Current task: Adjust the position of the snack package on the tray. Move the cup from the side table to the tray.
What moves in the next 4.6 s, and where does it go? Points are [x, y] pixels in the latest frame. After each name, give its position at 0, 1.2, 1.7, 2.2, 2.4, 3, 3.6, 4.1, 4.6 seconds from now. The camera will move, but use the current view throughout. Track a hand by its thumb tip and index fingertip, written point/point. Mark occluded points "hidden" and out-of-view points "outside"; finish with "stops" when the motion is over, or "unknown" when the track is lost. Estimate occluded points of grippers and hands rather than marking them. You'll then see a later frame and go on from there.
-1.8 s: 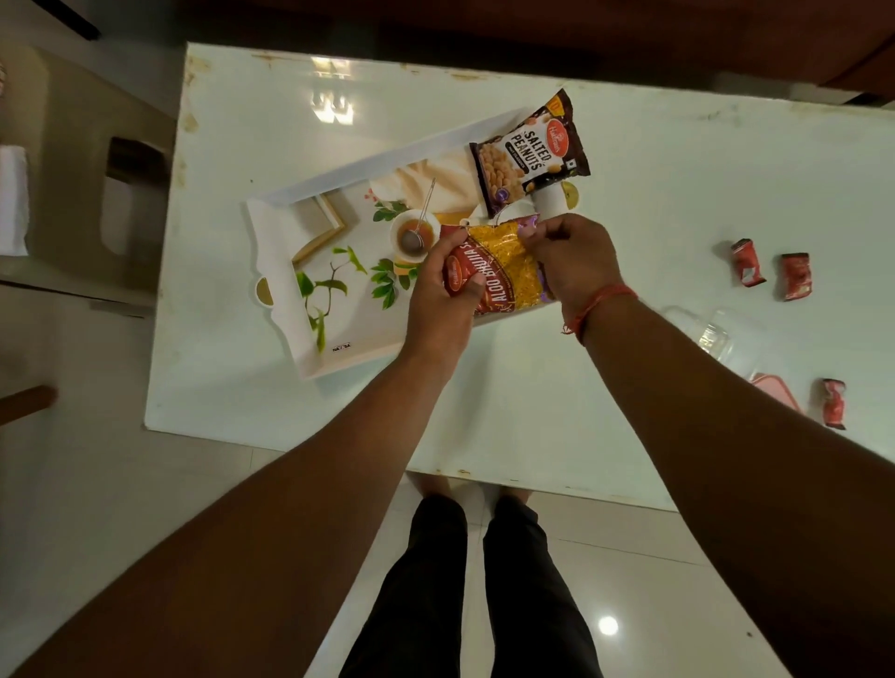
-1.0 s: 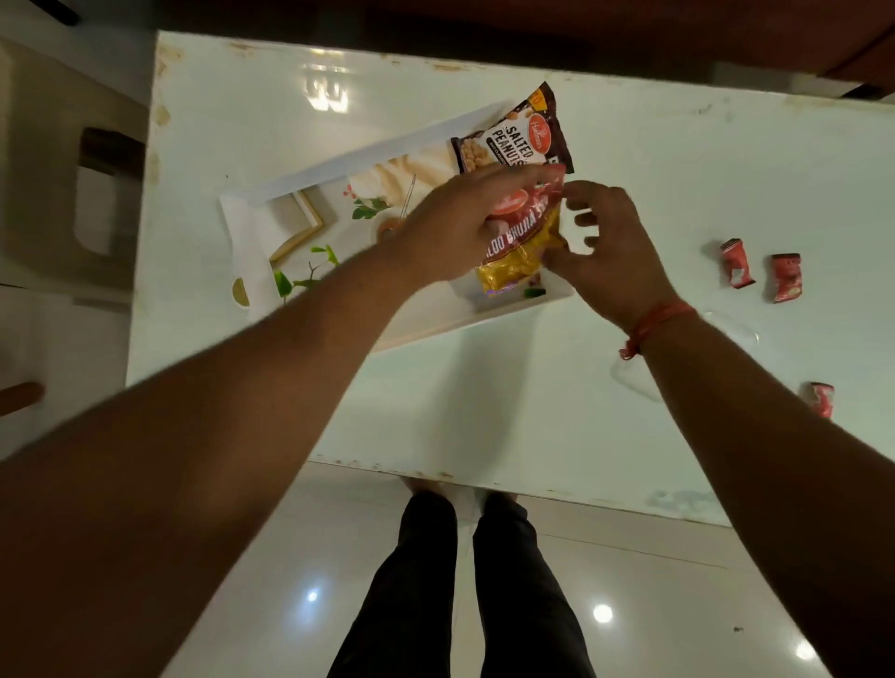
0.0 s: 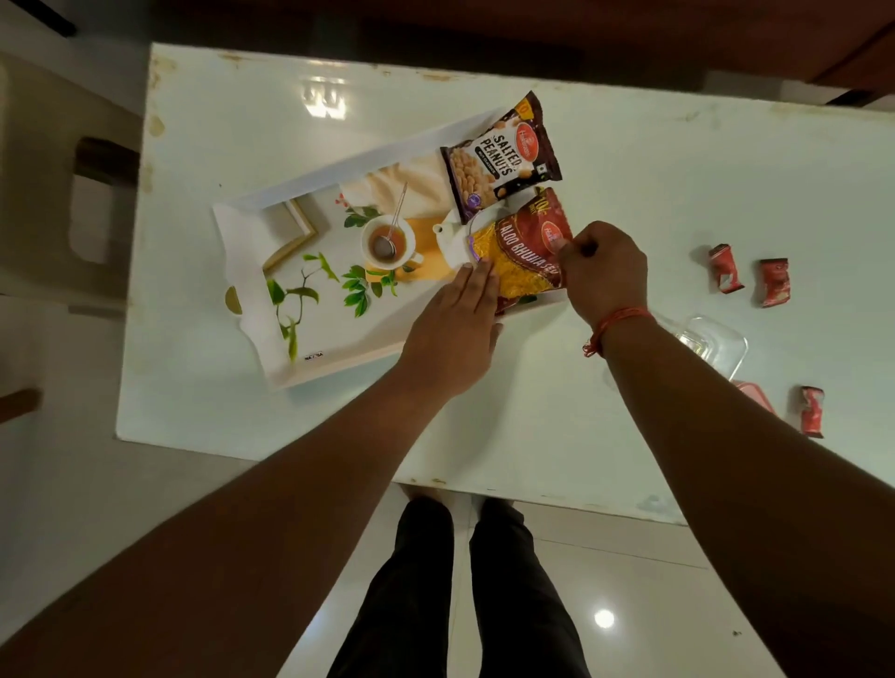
red and yellow Aloo Bhujia packet: [519, 252] [520, 238] [522, 244] [526, 246] [525, 245] [540, 249] stops
left hand: [501, 320]/[491, 267] [467, 256]/[478, 250] [476, 268]/[470, 261] [508, 277]/[480, 234] [501, 278]/[470, 234] [267, 268]/[224, 200] outside outside outside
right hand: [563, 237]/[571, 256] [563, 238]/[574, 254] [568, 230]/[576, 238] [568, 234]/[576, 239] [568, 233]/[587, 226] [321, 271]/[339, 191] outside outside outside

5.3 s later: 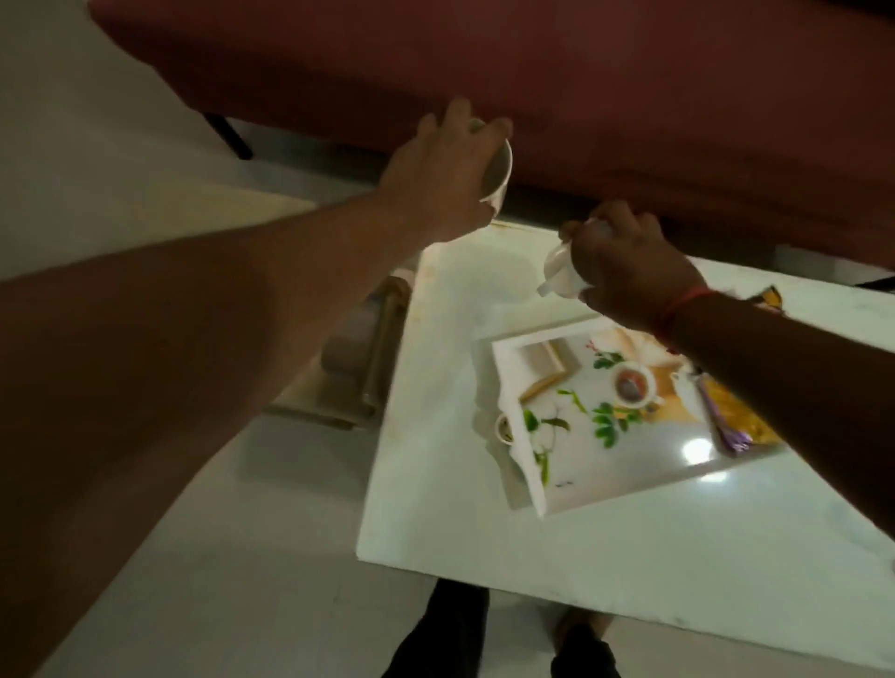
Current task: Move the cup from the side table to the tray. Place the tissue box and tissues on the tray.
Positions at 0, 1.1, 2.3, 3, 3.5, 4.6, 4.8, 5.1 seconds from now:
white mug with red flowers: [487, 175] [678, 354] [688, 354] [688, 354] [657, 348] stops
white mug with red flowers: [576, 266] [689, 431] [691, 439] [701, 434] stops
brown tissue holder: [380, 343] [380, 343] [380, 343] [380, 343] [380, 343] [380, 343] [169, 318] [182, 312]
left hand: [490, 214]/[502, 126] [665, 385]/[702, 330] [650, 457]/[640, 439] [612, 448]/[611, 398] [613, 403]/[610, 342] [154, 312]/[149, 290] [162, 304]/[194, 301] [157, 293]/[206, 297]
right hand: [591, 299]/[567, 234] [708, 463]/[681, 405] [691, 480]/[701, 400] [703, 405]/[722, 338] [673, 383]/[662, 311] [237, 320]/[259, 300] [224, 327]/[223, 317] [202, 326]/[213, 315]

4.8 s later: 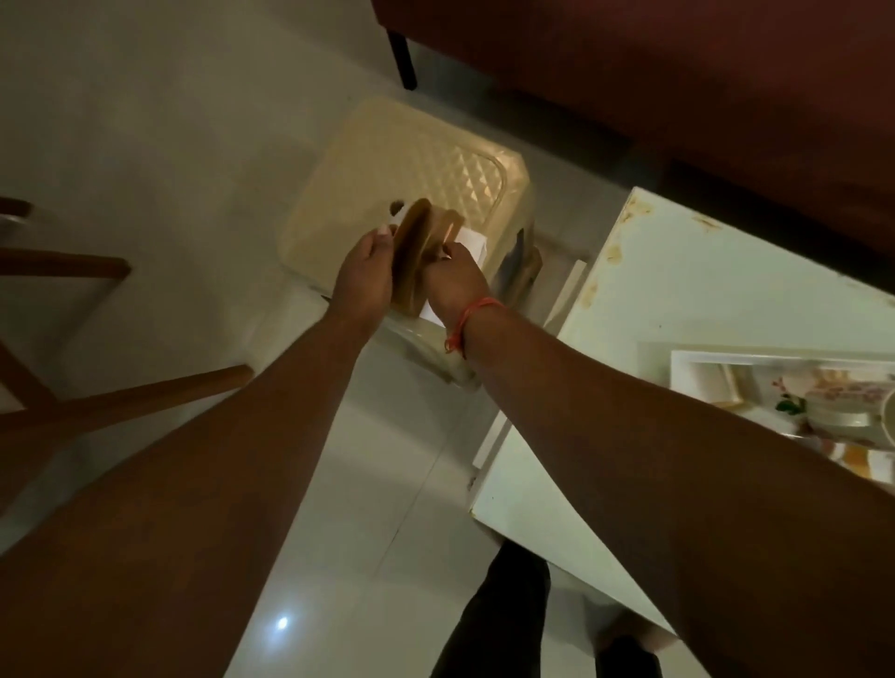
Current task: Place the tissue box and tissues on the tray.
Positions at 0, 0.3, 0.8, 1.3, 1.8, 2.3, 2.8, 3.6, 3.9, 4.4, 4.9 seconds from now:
brown tissue holder: [422, 252] [427, 245] [565, 314] [745, 445] [736, 439] stops
stack of white tissues: [466, 254] [466, 254] [466, 254] [466, 254] [466, 254] [466, 254] [434, 262] [615, 444] [724, 463] [798, 484] [784, 497]
left hand: [385, 230]/[402, 233] [389, 220]/[416, 232] [560, 337]/[585, 335] [816, 469]/[790, 445] [755, 449]/[712, 417] [469, 327]/[456, 307] [409, 260]/[375, 254] [595, 456]/[582, 428] [725, 493]/[742, 471] [799, 495]/[833, 506] [791, 489]/[837, 520]
right hand: [431, 267]/[424, 255] [411, 260]/[413, 251] [561, 355]/[563, 319] [787, 490]/[770, 463] [812, 519]/[832, 455] [592, 368]/[607, 326] [453, 260]/[482, 270] [672, 446]/[665, 434] [767, 495]/[748, 467] [821, 545]/[795, 507] [791, 573]/[783, 518]

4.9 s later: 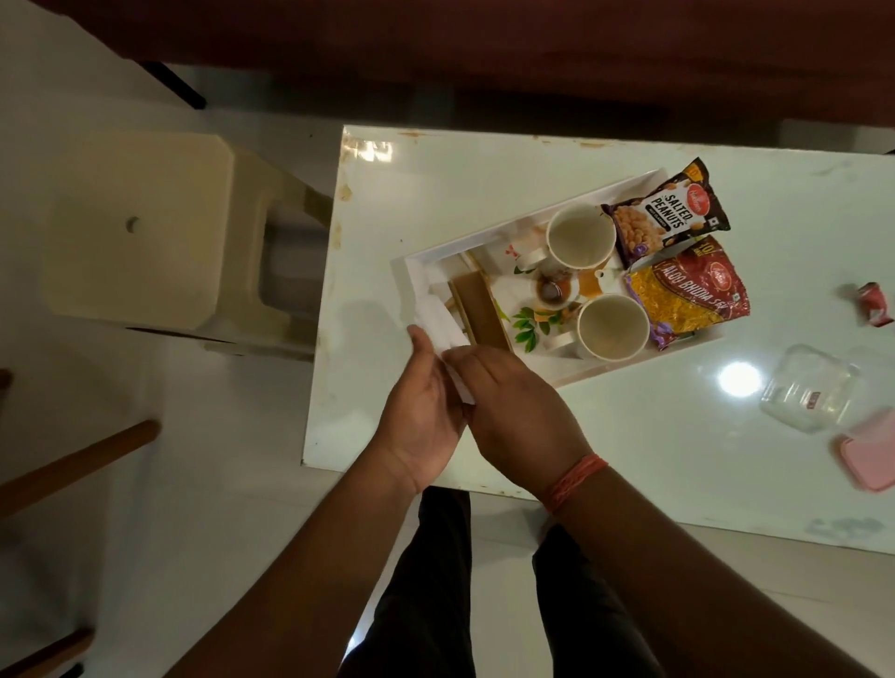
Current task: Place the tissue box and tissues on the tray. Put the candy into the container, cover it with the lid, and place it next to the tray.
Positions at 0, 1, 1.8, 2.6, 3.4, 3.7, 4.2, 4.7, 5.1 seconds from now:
white printed serving tray: [552, 291] [552, 291] [552, 291] [546, 293] [595, 284] [600, 283] stops
brown tissue holder: [480, 312] [485, 318] [527, 280] stops
stack of white tissues: [446, 340] [484, 328] [527, 278] stops
left hand: [415, 330]/[488, 341] [465, 281]/[469, 281] [447, 249]/[427, 248] [404, 311]/[425, 322] [446, 228]/[467, 254] [451, 227]/[466, 256] [438, 227]/[445, 256] [529, 436]/[518, 431] [873, 353]/[875, 340]
right hand: [468, 398]/[446, 358] [494, 363]/[503, 351] [530, 376]/[550, 366] [744, 203]/[703, 251] [823, 256]/[752, 291] [830, 258]/[761, 292] [837, 262]/[779, 292] outside outside

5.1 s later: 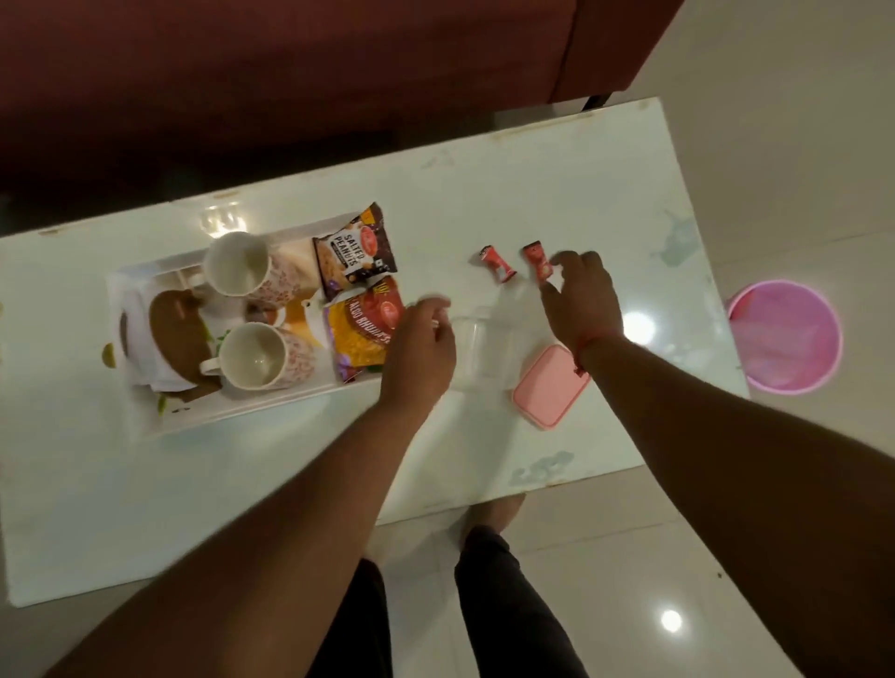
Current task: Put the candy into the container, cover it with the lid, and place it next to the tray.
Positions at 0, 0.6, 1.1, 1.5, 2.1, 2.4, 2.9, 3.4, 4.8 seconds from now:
red wrapped candy: [496, 263] [488, 269] [491, 329] [480, 341] [480, 341] [480, 341] hidden hidden hidden
red wrapped candy: [537, 260] [548, 273] [498, 362] [498, 362] [498, 362] [498, 362] hidden hidden hidden
red wrapped candy: hidden hidden hidden [607, 340] [495, 334] [495, 334] [495, 334] hidden hidden
pink plastic lid: [551, 386] [551, 386] [551, 386] [551, 386] [551, 386] [534, 385] [530, 351] [490, 349] [491, 343]
left hand: [443, 314]/[450, 301] [472, 264]/[475, 254] [495, 332]/[480, 320] [471, 332]/[461, 319] [446, 346]/[453, 331] [445, 360]/[453, 347] [486, 340]/[499, 341] [473, 332]/[463, 317] [474, 330]/[464, 315]
right hand: [546, 283]/[553, 261] [560, 279]/[557, 261] [577, 328]/[583, 309] [604, 342]/[613, 340] [557, 364]/[583, 342] [527, 409]/[570, 353] [551, 371]/[543, 364] [485, 391]/[507, 343] [513, 372]/[517, 324]

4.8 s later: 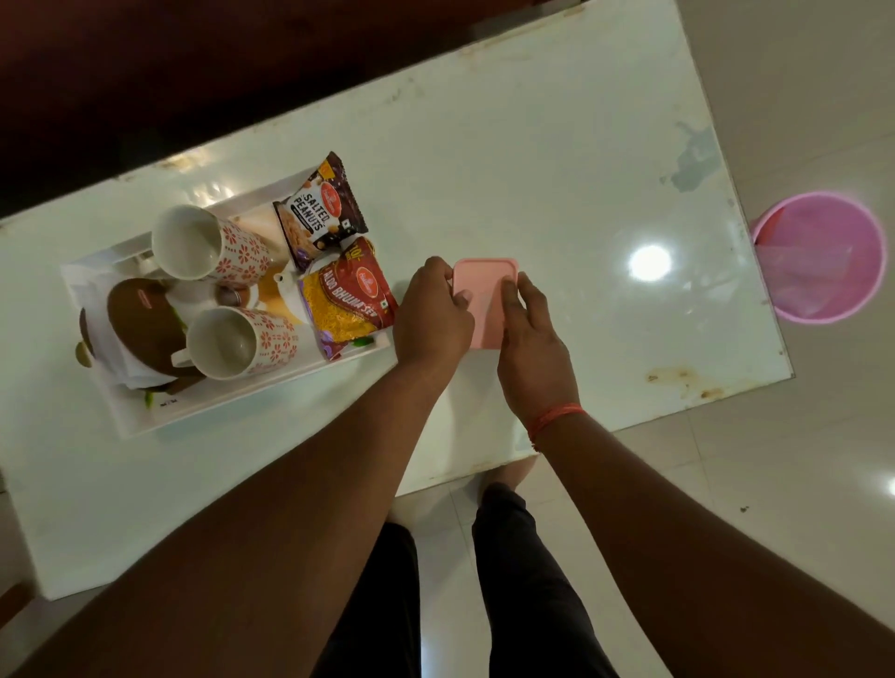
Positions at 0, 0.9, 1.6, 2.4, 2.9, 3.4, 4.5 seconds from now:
white printed serving tray: [220, 298] [220, 298] [220, 298] [220, 298] [240, 292] [234, 301] [261, 295]
clear plastic container: [482, 308] [460, 232] stops
pink plastic lid: [484, 302] [461, 225] stops
left hand: [463, 289]/[450, 274] [440, 217]/[421, 212] [331, 403]/[319, 388] [180, 452]/[130, 432] unknown
right hand: [511, 333]/[510, 278] [490, 227]/[483, 185] [433, 347]/[433, 291] [371, 376]/[400, 332] [383, 355]/[392, 345] [379, 354]/[398, 344] [414, 350]/[428, 355]

